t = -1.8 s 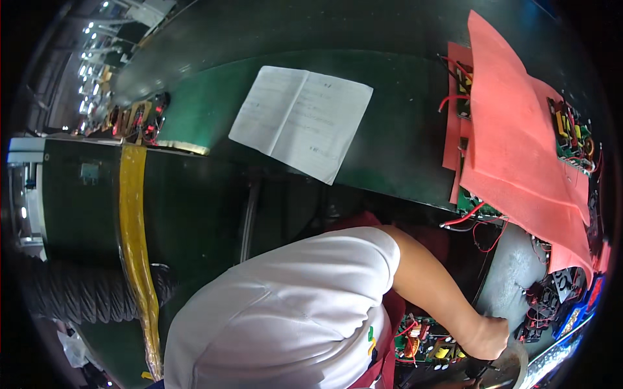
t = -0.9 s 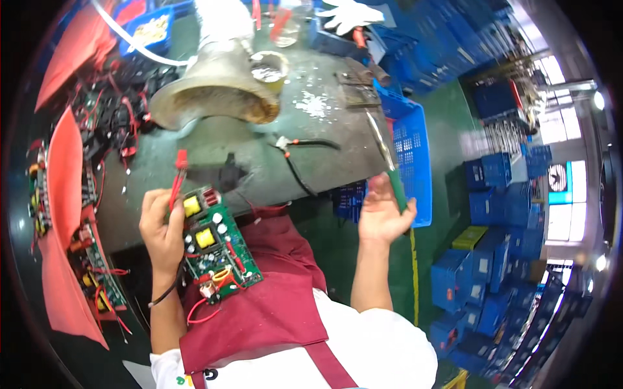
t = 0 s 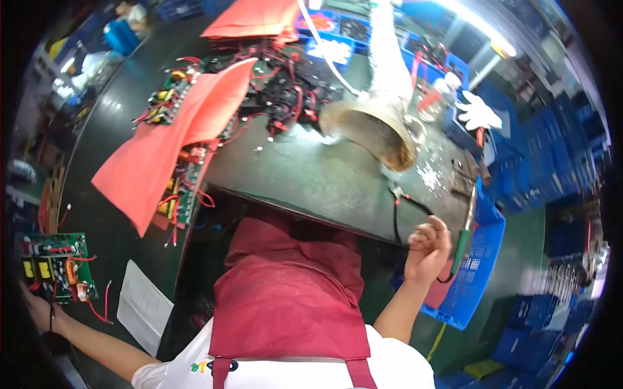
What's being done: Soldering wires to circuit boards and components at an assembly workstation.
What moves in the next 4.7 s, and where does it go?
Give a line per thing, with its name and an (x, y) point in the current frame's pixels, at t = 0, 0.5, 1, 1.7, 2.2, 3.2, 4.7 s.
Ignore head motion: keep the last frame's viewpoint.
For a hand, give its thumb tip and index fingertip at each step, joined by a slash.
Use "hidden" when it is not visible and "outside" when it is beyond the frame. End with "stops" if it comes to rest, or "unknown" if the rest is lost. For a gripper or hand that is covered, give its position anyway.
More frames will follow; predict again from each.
green circuit board with attached black panel: (129, 295) (115, 340) (119, 335) (119, 335) (119, 335) hidden hidden
black dual-fan panel: hidden hidden (275, 83) (321, 157) (337, 176) (342, 168) (342, 165)
right hand: (444, 230)/(430, 214) (286, 105)/(279, 104) (296, 98)/(290, 92) (336, 146)/(351, 146) (350, 227)/(383, 209) (377, 235)/(373, 251) (466, 270)/(454, 267)

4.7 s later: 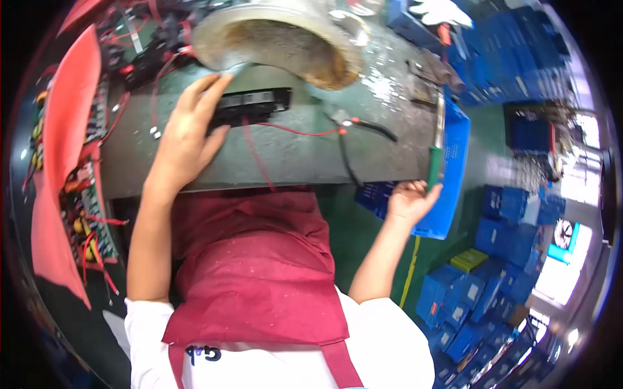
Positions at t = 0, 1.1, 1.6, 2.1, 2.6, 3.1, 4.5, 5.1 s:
green-handled soldering iron: (436, 152) (340, 218) (224, 232) (214, 219) (205, 208) (202, 208) (208, 210) (211, 218)
black dual-fan panel: (248, 105) (231, 107) stops
silver solder wire: hidden hidden (195, 128) (205, 126) (204, 127) (205, 125) (205, 122) (195, 119)
black dual-fan panel: (146, 63) (146, 63) (118, 122) (123, 114) stops
left hand: (216, 126)/(227, 75) (169, 85)/(164, 80) (192, 138)/(184, 140) (201, 135)/(193, 135) (201, 135)/(193, 137) (202, 134)/(193, 136) (200, 132)/(196, 127) (192, 130)/(187, 124)
right hand: (441, 188)/(426, 186) (382, 252)/(390, 214) (275, 248)/(281, 229) unknown

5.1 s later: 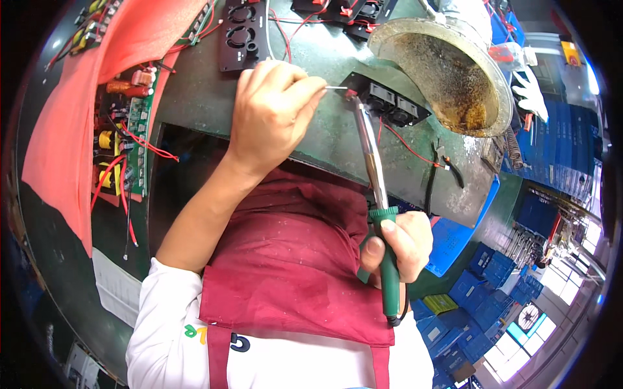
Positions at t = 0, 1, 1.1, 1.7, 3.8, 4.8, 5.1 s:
green-handled soldering iron: (384, 216) (478, 237) (480, 234) (493, 238) (481, 207) stops
green circuit board with red wires: (92, 26) (92, 26) (92, 26) outside hidden (282, 145) (283, 148)
left hand: (322, 96)/(322, 88) (302, 98)/(302, 57) (276, 166)/(278, 129) (70, 40)/(82, 21) unknown
right hand: (368, 235)/(385, 223) (475, 254)/(471, 241) (479, 251)/(481, 233) (493, 258)/(494, 234) unknown

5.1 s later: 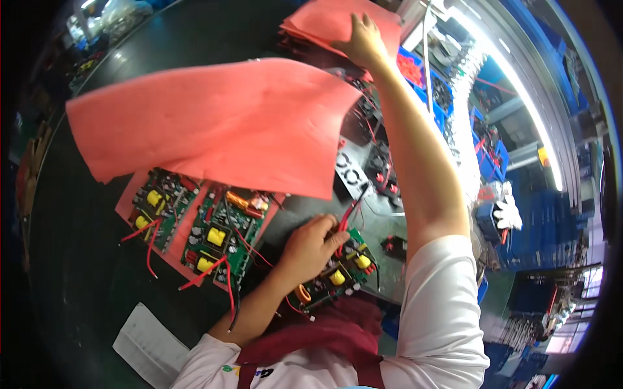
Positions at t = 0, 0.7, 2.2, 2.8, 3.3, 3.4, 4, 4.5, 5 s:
green circuit board with red wires: (336, 272) (348, 285) (363, 309) stops
pink foam sheet: (343, 24) (374, 90) hidden hidden hidden hidden hidden hidden hidden
left hand: (345, 235)/(335, 229) (355, 247)/(344, 245) (351, 267)/(349, 261) (350, 262)/(347, 254) (329, 291)/(343, 282) (323, 273)/(341, 264) (370, 254)/(368, 252) (380, 250)/(373, 254) (387, 256)/(379, 260)
right hand: (332, 39)/(351, 10) (353, 305)/(351, 290) (369, 239)/(378, 225) (373, 257)/(375, 243) (386, 252)/(393, 239) (390, 252)/(397, 240) (383, 258)/(386, 244) (381, 272)/(384, 261) (391, 269)/(396, 253)

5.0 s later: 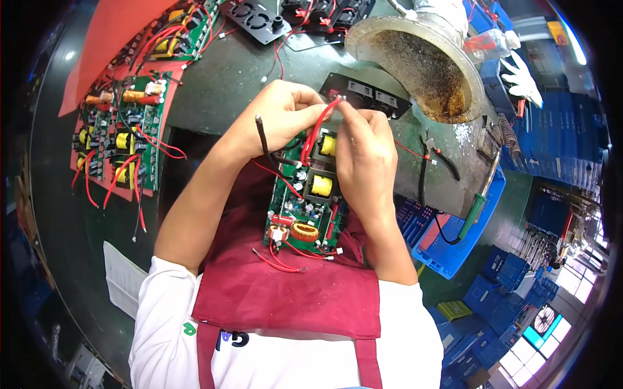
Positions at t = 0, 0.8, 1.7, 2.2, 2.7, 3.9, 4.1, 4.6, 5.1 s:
green-handled soldering iron: (481, 198) (481, 198) (484, 232) (394, 195) (390, 180) (393, 177) (392, 180) (394, 187) (434, 130)
left hand: (331, 109)/(326, 120) (322, 106)/(312, 109) stops
right hand: (343, 129)/(342, 102) (471, 227)/(458, 220) (494, 251)/(487, 229) (394, 212)/(409, 199) (387, 198)/(404, 185) (394, 192)/(407, 180) (393, 196)/(409, 184) (397, 204)/(413, 191) (408, 148)/(426, 133)

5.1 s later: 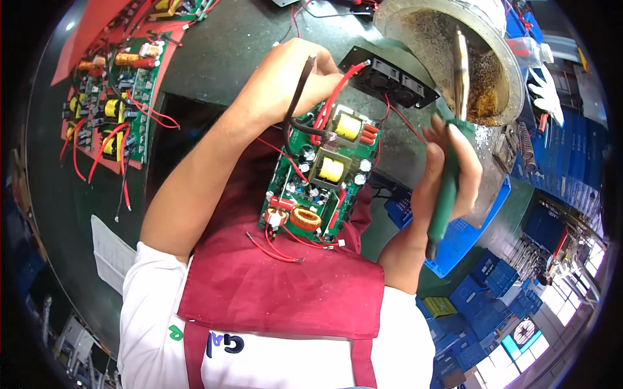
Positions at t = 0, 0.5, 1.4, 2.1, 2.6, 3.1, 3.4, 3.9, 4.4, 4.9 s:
green-handled soldering iron: (460, 128) (459, 120) (445, 135) (419, 115) (427, 104) (487, 208) (499, 188) (451, 57) (412, 35) (406, 33)
left hand: (343, 80)/(326, 82) (344, 81)/(326, 83) (342, 78)/(326, 79) (343, 99)/(344, 94) (350, 104)/(345, 103) (340, 80)/(335, 81) (342, 79)/(333, 78) stops
right hand: (432, 143)/(455, 131) (438, 136)/(454, 124) (415, 160)/(424, 149) (335, 181)/(385, 138) (350, 173)/(399, 125) (484, 268)/(510, 215) (539, 230)/(528, 187) (500, 29)/(487, 25) outside/(438, 11) outside/(437, 17)

